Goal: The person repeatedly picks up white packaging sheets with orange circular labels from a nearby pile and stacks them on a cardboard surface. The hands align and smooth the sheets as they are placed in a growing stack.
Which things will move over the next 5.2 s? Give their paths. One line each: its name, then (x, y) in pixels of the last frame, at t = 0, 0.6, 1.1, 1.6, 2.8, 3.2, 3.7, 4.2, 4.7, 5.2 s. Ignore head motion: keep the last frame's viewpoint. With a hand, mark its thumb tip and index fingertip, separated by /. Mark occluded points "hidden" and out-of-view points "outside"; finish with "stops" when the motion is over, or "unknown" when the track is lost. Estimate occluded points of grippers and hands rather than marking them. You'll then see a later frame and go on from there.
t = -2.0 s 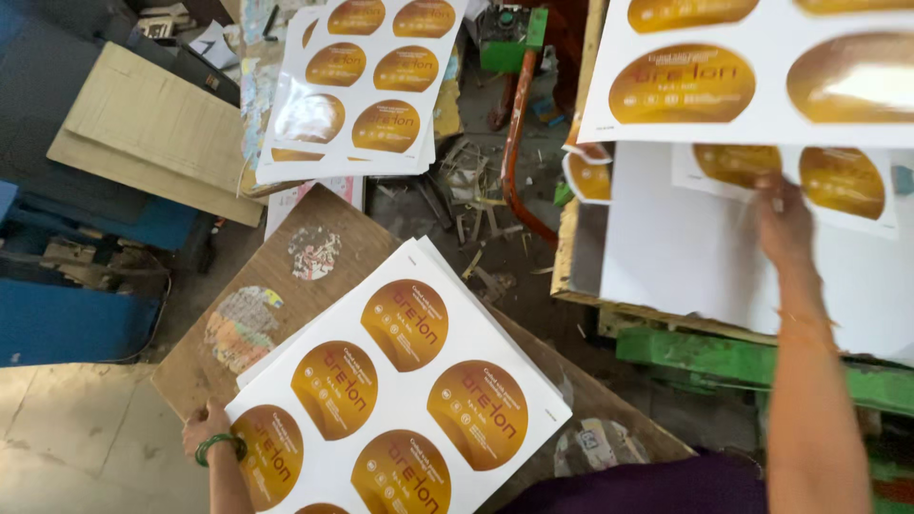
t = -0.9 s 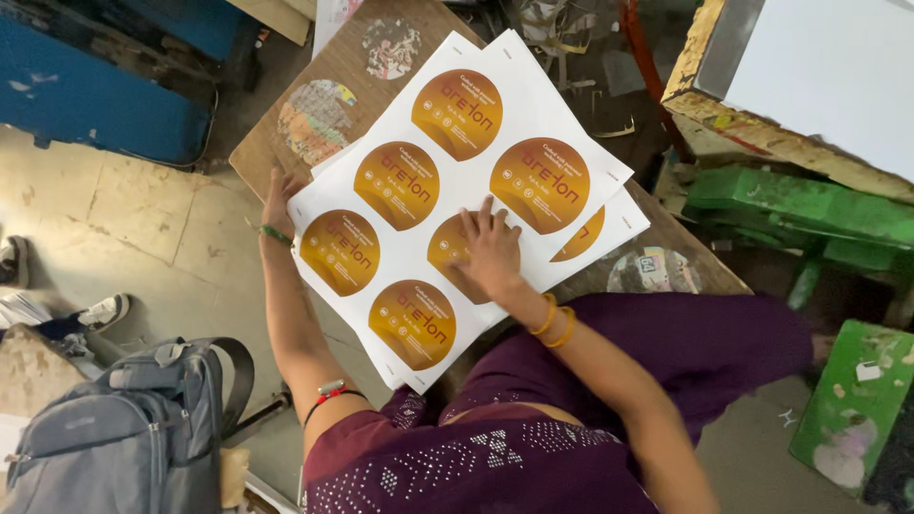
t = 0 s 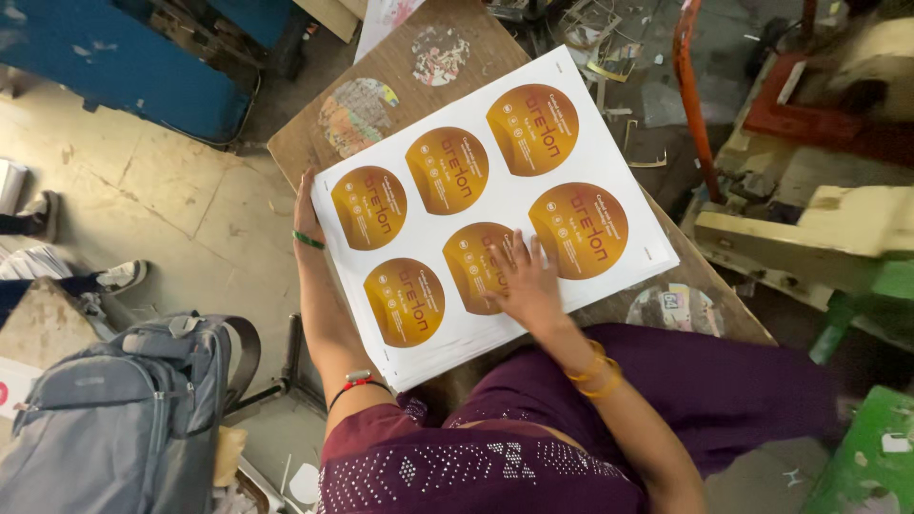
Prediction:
white sheet with orange labels: outside outside outside outside (479, 213) (479, 213) (480, 222) (478, 221) (475, 237) (475, 237)
left hand: (306, 162)/(321, 154) (286, 178)/(302, 166) (302, 179)/(294, 163) (453, 169)/(453, 150) (360, 232)/(319, 201) (320, 195)/(293, 198) (312, 165)/(308, 165) (318, 170)/(311, 168) (314, 179)/(309, 180) (298, 169)/(308, 185)
right hand: (485, 293)/(494, 243) (664, 271)/(674, 227) (771, 262)/(791, 225) unknown

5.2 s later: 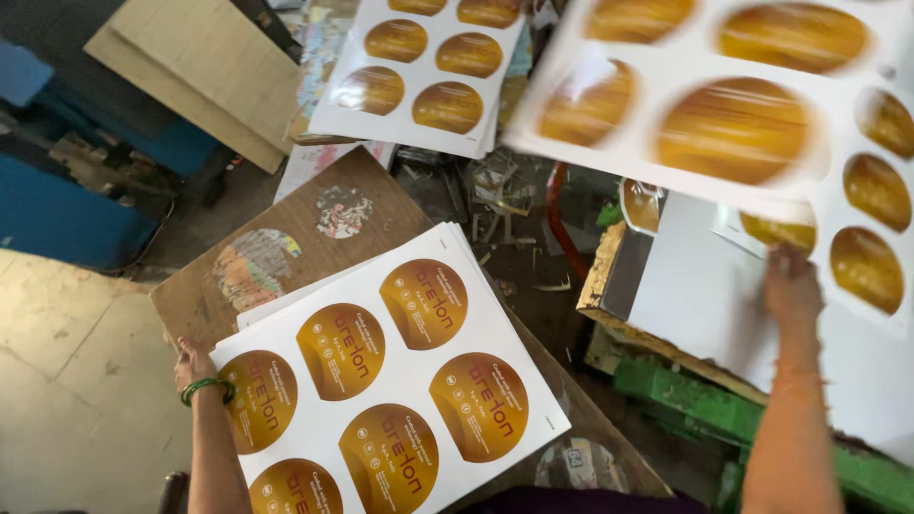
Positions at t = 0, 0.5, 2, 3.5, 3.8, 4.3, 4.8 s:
white sheet with orange labels: (843, 214) (442, 425) (376, 372) (373, 407) (373, 407) (373, 407) hidden
white sheet with orange labels: (707, 79) (707, 79) hidden (845, 213) (722, 255) (449, 366) (380, 385)
left hand: (179, 327)/(193, 340) (172, 315)/(209, 323) (208, 316)/(212, 317) (202, 346)/(198, 349) (204, 347)/(201, 348) (207, 326)/(208, 333) (191, 316)/(225, 314)
right hand: (773, 242)/(777, 256) outside/(407, 438) (547, 408)/(559, 369) (798, 268)/(818, 255) (617, 331)/(635, 288) (413, 502)/(412, 439) (356, 513)/(347, 451)

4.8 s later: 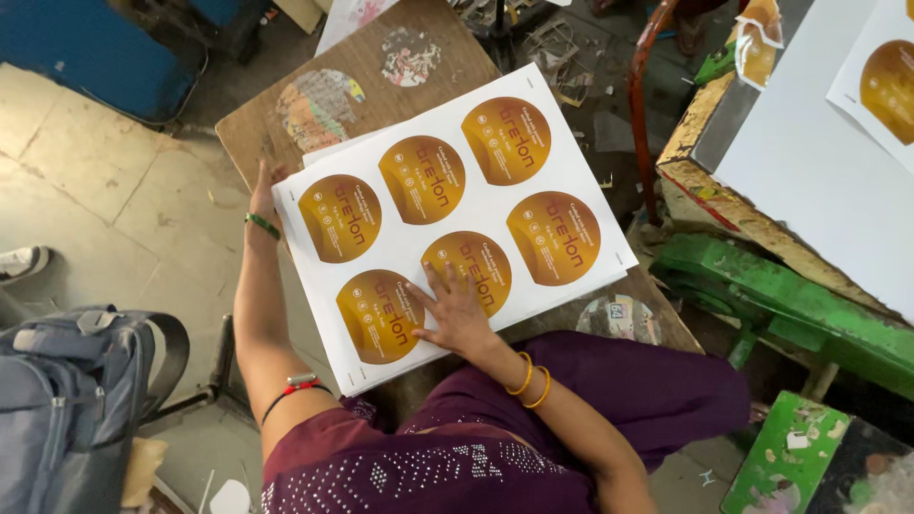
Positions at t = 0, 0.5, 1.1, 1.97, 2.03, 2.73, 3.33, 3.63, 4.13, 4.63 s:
white sheet with orange labels: (883, 79) hidden hidden hidden hidden (704, 165) (466, 223) (441, 224) (437, 228) (431, 234)
left hand: (265, 141)/(293, 148) (262, 149)/(288, 164) (276, 148)/(278, 154) (268, 178)/(265, 177) (265, 178)/(261, 177) (267, 168)/(266, 188) (252, 143)/(290, 152) (269, 143)/(286, 145) (280, 139)/(291, 153) (280, 144)/(280, 142)
right hand: (414, 335)/(409, 284) (639, 293)/(663, 251) (625, 269)/(634, 245) (654, 293)/(669, 270) (710, 292)/(728, 271) (607, 268)/(608, 221) (406, 313)/(407, 258) (432, 301)/(426, 258) (615, 278)/(619, 233) (613, 284)/(623, 240)

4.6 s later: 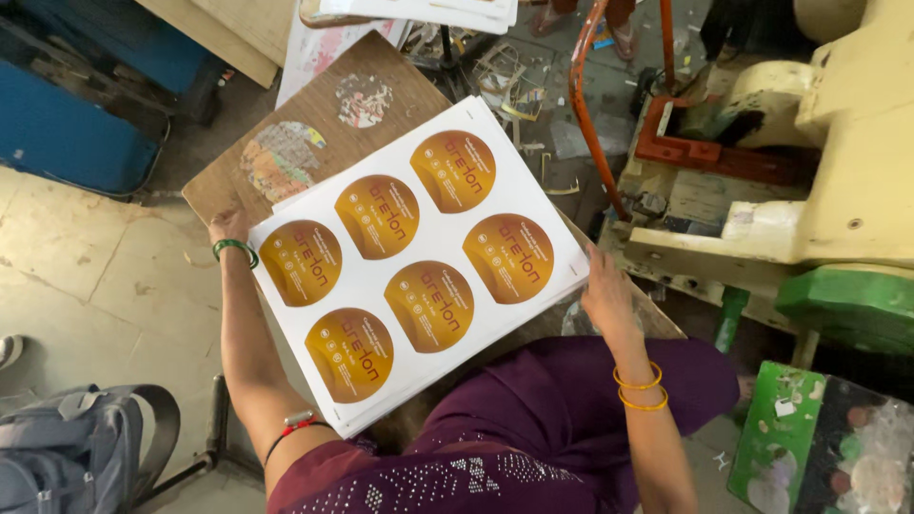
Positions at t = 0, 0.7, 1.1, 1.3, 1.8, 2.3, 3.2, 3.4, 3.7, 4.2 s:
white sheet with orange labels: (407, 264) (401, 272) (402, 287) (402, 287) (402, 287) hidden hidden hidden hidden hidden
white sheet with orange labels: (813, 43) (813, 43) (813, 43) (861, 62) (510, 252) (426, 271) (415, 267) stops
left hand: (246, 199)/(247, 197) (248, 218)/(239, 214) (242, 236)/(226, 228) (241, 239)/(227, 236) (241, 232)/(236, 232) (240, 192)/(258, 204) (254, 210)/(249, 210) (247, 206)/(251, 214) (244, 196)/(244, 214) (246, 215)/(232, 210)
right hand: (589, 285)/(590, 241) (558, 285)/(573, 243) (714, 225)/(746, 185) (799, 105)/(824, 89) (496, 337)/(484, 274) (378, 326)/(371, 277) (587, 273)/(590, 234) (596, 287)/(596, 245) (590, 290)/(595, 248) (580, 291)/(585, 256)

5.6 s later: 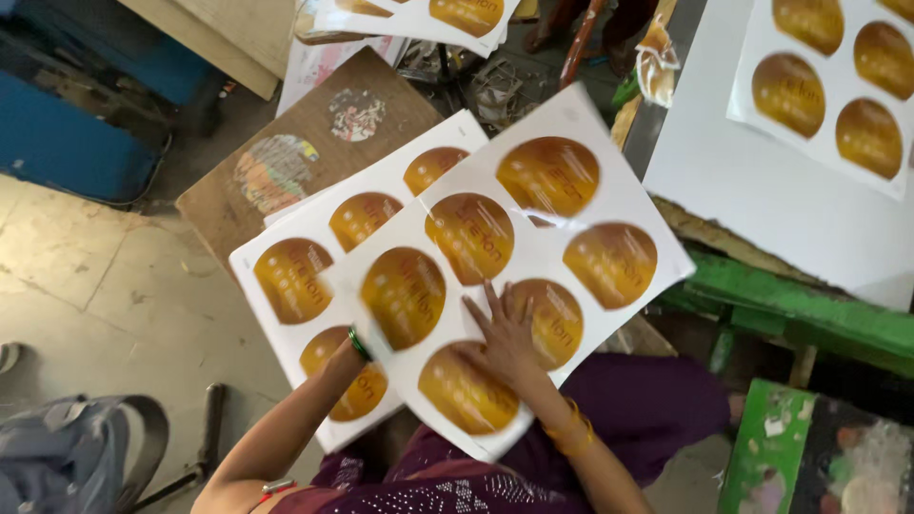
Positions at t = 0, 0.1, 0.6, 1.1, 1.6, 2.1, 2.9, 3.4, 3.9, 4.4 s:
white sheet with orange labels: (507, 274) (500, 276) (392, 271) (398, 272) (402, 275) (407, 275) (387, 267) (387, 267) hidden hidden
white sheet with orange labels: (831, 79) (831, 79) hidden hidden hidden hidden (841, 67) (602, 233) (394, 245) (395, 263)
left hand: (388, 296)/(403, 278) (372, 299)/(383, 280) (262, 252)/(247, 243) (269, 271)/(249, 262) (268, 256)/(245, 240) (485, 317)/(503, 271) (486, 330)/(501, 284) (455, 307)/(451, 292) (268, 264)/(256, 253) (266, 287)/(254, 278)
right hand: (453, 346)/(466, 295) (442, 336)/(457, 289) (560, 303)/(580, 264) (569, 283)/(575, 247) (565, 286)/(572, 254) (565, 300)/(569, 268) (748, 131)/(776, 120) (463, 341)/(468, 287) (582, 315)/(600, 273) (561, 290)/(566, 253)

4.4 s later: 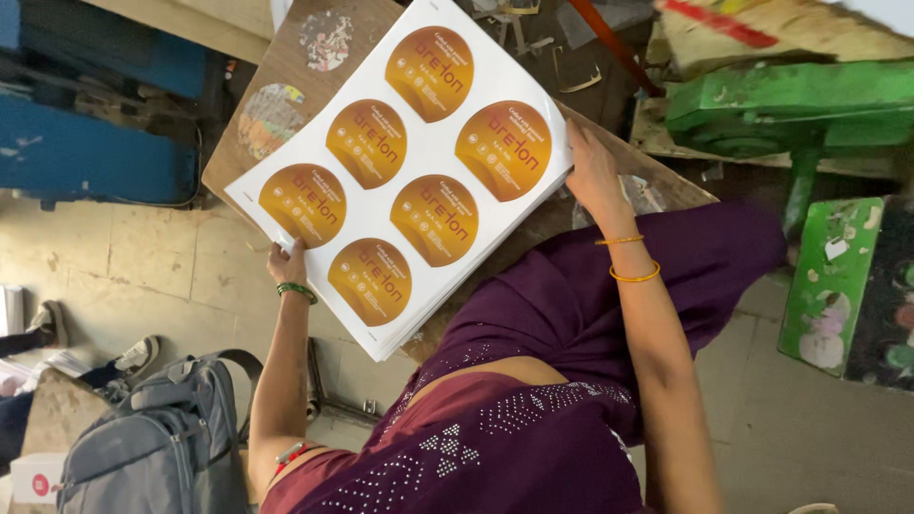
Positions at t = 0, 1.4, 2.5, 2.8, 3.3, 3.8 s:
white sheet with orange labels: (400, 178) (403, 176) (361, 172) (361, 172) hidden hidden
white sheet with orange labels: hidden hidden (638, 119) (467, 130) (392, 183) (399, 187)
left hand: (295, 232)/(284, 227) (538, 214)/(549, 167) (506, 190)/(502, 172) (353, 173)/(329, 158) (293, 229)/(263, 215) (284, 218)/(238, 208)
right hand: (576, 163)/(573, 119) (590, 183)/(581, 139) (522, 210)/(517, 149) (578, 188)/(582, 136) (569, 158)/(572, 118) (578, 161)/(572, 124)

